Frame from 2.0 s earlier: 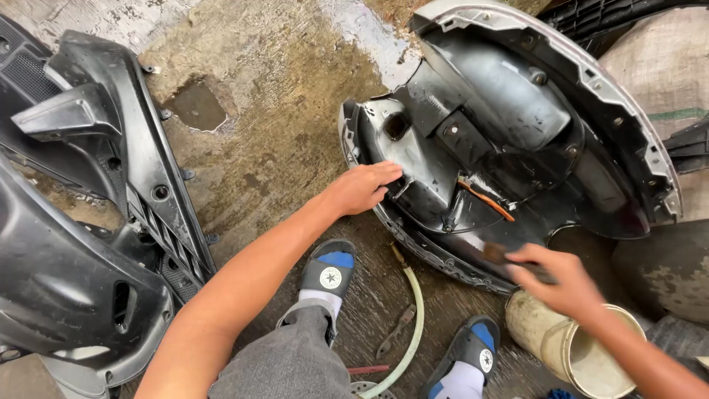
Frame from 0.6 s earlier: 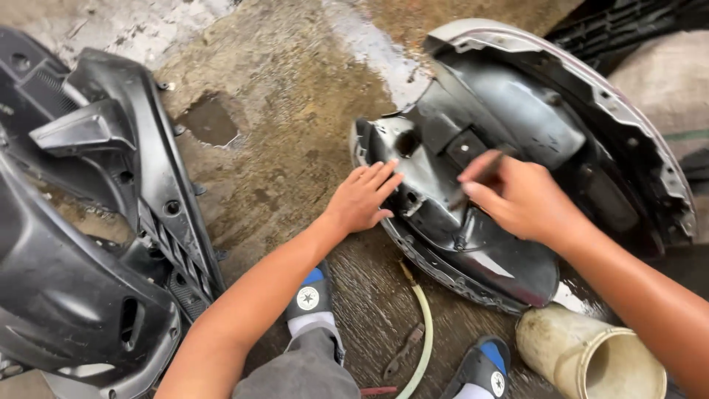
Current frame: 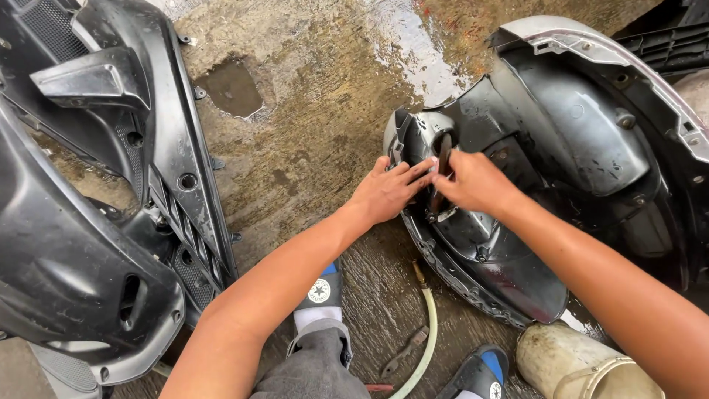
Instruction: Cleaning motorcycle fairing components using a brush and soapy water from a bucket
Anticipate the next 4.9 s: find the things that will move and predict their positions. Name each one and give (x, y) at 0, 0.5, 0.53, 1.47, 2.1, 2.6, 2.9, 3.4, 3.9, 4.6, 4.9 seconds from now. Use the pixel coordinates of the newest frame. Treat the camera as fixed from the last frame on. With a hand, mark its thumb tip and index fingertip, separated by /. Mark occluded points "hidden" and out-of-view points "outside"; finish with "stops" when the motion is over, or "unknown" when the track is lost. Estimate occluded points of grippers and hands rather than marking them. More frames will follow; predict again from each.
small dark-handled paintbrush: (442, 172) (435, 168) (436, 166) (641, 316) (587, 373) (671, 316) (465, 243) (418, 207) (417, 193) (423, 198) (424, 206)
large black and silver motorcycle fairing: (543, 177) (543, 176) (543, 175) (564, 200) (550, 194) (557, 191) (548, 181) (540, 176) stops
left hand: (408, 191)/(434, 169) (407, 194)/(427, 174) (407, 195)/(425, 176) (393, 170)/(405, 162) (395, 171)/(405, 133) (396, 173)/(404, 142) (391, 175)/(398, 143) (389, 171)/(395, 141) stops
right hand: (433, 179)/(450, 180) (435, 183)/(449, 173) (432, 184)/(446, 173) (628, 322)/(631, 308) (580, 374)/(583, 369) (671, 332)/(669, 310) (466, 250)/(466, 239) (416, 207)/(418, 203) (410, 195)/(414, 188) (429, 197)/(426, 201) (424, 209)/(423, 209)

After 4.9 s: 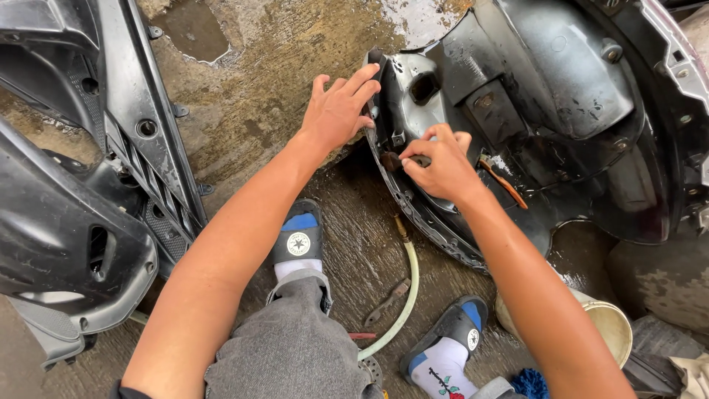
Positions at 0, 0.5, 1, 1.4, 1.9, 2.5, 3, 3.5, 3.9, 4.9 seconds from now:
small dark-handled paintbrush: (407, 161) (406, 153) (399, 154) (395, 133) (399, 103) (400, 94) (394, 99) (393, 102) (392, 103) (403, 85)
left hand: (364, 122)/(373, 87) (365, 121)/(373, 87) (363, 119)/(372, 84) (364, 120)/(370, 83) (369, 122)/(370, 81) (369, 121)/(368, 84) (366, 122)/(367, 86) (369, 124)/(362, 67) (369, 126)/(362, 75) (367, 124)/(360, 77)
right hand: (407, 163)/(405, 163) (398, 154)/(398, 157) (396, 153)/(397, 153) (390, 132)/(390, 129) (393, 104)/(394, 103) (395, 96)/(394, 82) (390, 102)/(389, 95) (387, 108)/(387, 99) (386, 109)/(385, 101) (397, 90)/(399, 83)

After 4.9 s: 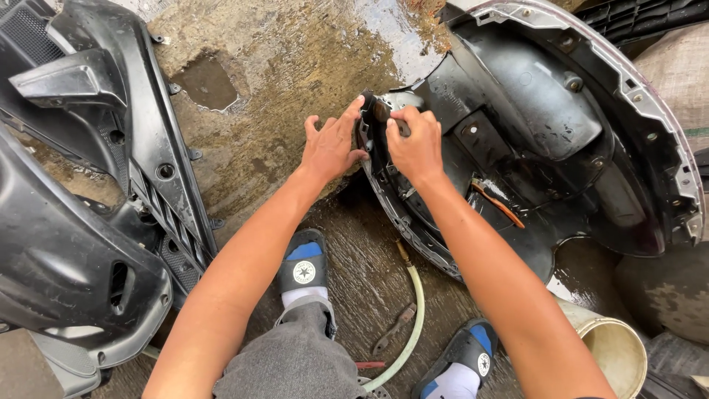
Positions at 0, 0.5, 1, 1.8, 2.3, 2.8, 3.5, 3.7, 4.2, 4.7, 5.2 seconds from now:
small dark-handled paintbrush: (394, 121) (390, 127) (396, 108) (406, 91) (405, 116) (413, 111) (414, 151) (390, 150) (377, 165) (368, 192) (367, 190)
large black and silver motorcycle fairing: (520, 151) (519, 151) (518, 150) (520, 148) (518, 142) (522, 144) (511, 144) (508, 147) (507, 153) (514, 164) (513, 166)
right hand: (389, 125)/(391, 119) (385, 129)/(386, 126) (392, 115)/(389, 106) (399, 94)/(395, 92) (408, 115)/(405, 117) (415, 111)/(410, 112) (421, 149)/(423, 153) (383, 149)/(387, 150) (366, 155)/(371, 158) (358, 193)/(366, 197) (359, 190)/(362, 196)

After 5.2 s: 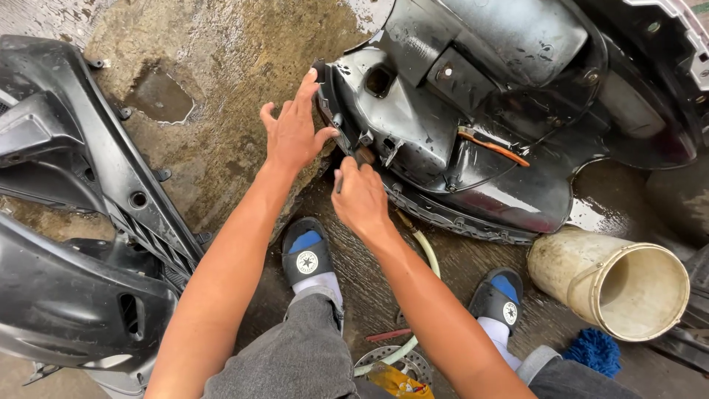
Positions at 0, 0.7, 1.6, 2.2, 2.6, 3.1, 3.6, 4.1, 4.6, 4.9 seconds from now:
small dark-handled paintbrush: (349, 171) (344, 160) (361, 190) (368, 189) (377, 187) (562, 225) (616, 302) (668, 246) (417, 199) (417, 199)
left hand: (339, 132)/(315, 84) (337, 132)/(313, 84) (335, 133)/(312, 83) (337, 132)/(312, 82) (336, 129)/(318, 87) (348, 152)/(316, 83) (342, 154)/(349, 104) (352, 177)/(340, 102) stops
right hand: (340, 173)/(346, 178) (331, 166)/(337, 170) (350, 198)/(355, 202) (359, 194)/(362, 201) (366, 195)/(372, 202) (556, 233)/(539, 227) (602, 298)/(598, 298) (682, 253)/(675, 238) (419, 205)/(414, 197) (418, 204)/(415, 197)

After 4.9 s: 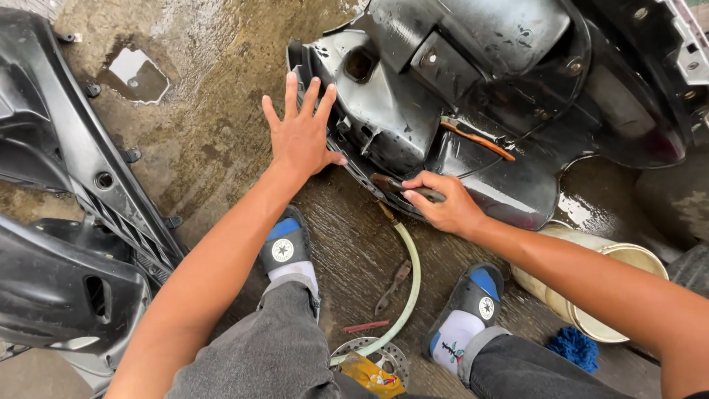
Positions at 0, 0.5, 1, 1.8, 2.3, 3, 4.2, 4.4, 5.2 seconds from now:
small dark-handled paintbrush: (407, 188) (383, 167) (390, 169) (411, 189) (409, 189) (416, 192) (413, 185) (417, 194) (406, 204)
right hand: (408, 193)/(405, 186) (383, 173)/(381, 169) (389, 171)/(387, 170) (412, 190)/(410, 191) (410, 193)/(406, 194) (417, 196)/(411, 197) (412, 185)/(406, 183) (416, 197)/(412, 195) (399, 210)/(408, 206)

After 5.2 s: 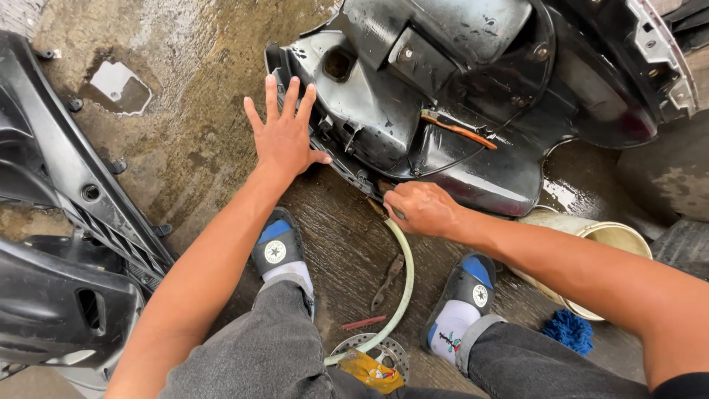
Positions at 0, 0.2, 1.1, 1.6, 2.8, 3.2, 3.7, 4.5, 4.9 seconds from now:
small dark-handled paintbrush: (392, 201) (385, 190) (394, 202) (385, 192) (618, 268) (632, 222) (413, 198) (424, 196) (439, 201)
right hand: (386, 207)/(394, 202) (381, 193)/(377, 193) (392, 220)/(398, 216) (385, 206)/(382, 197) (611, 269)/(607, 265) (640, 227)/(630, 216) (415, 208)/(412, 199) (428, 203)/(425, 198) (451, 209)/(445, 204)

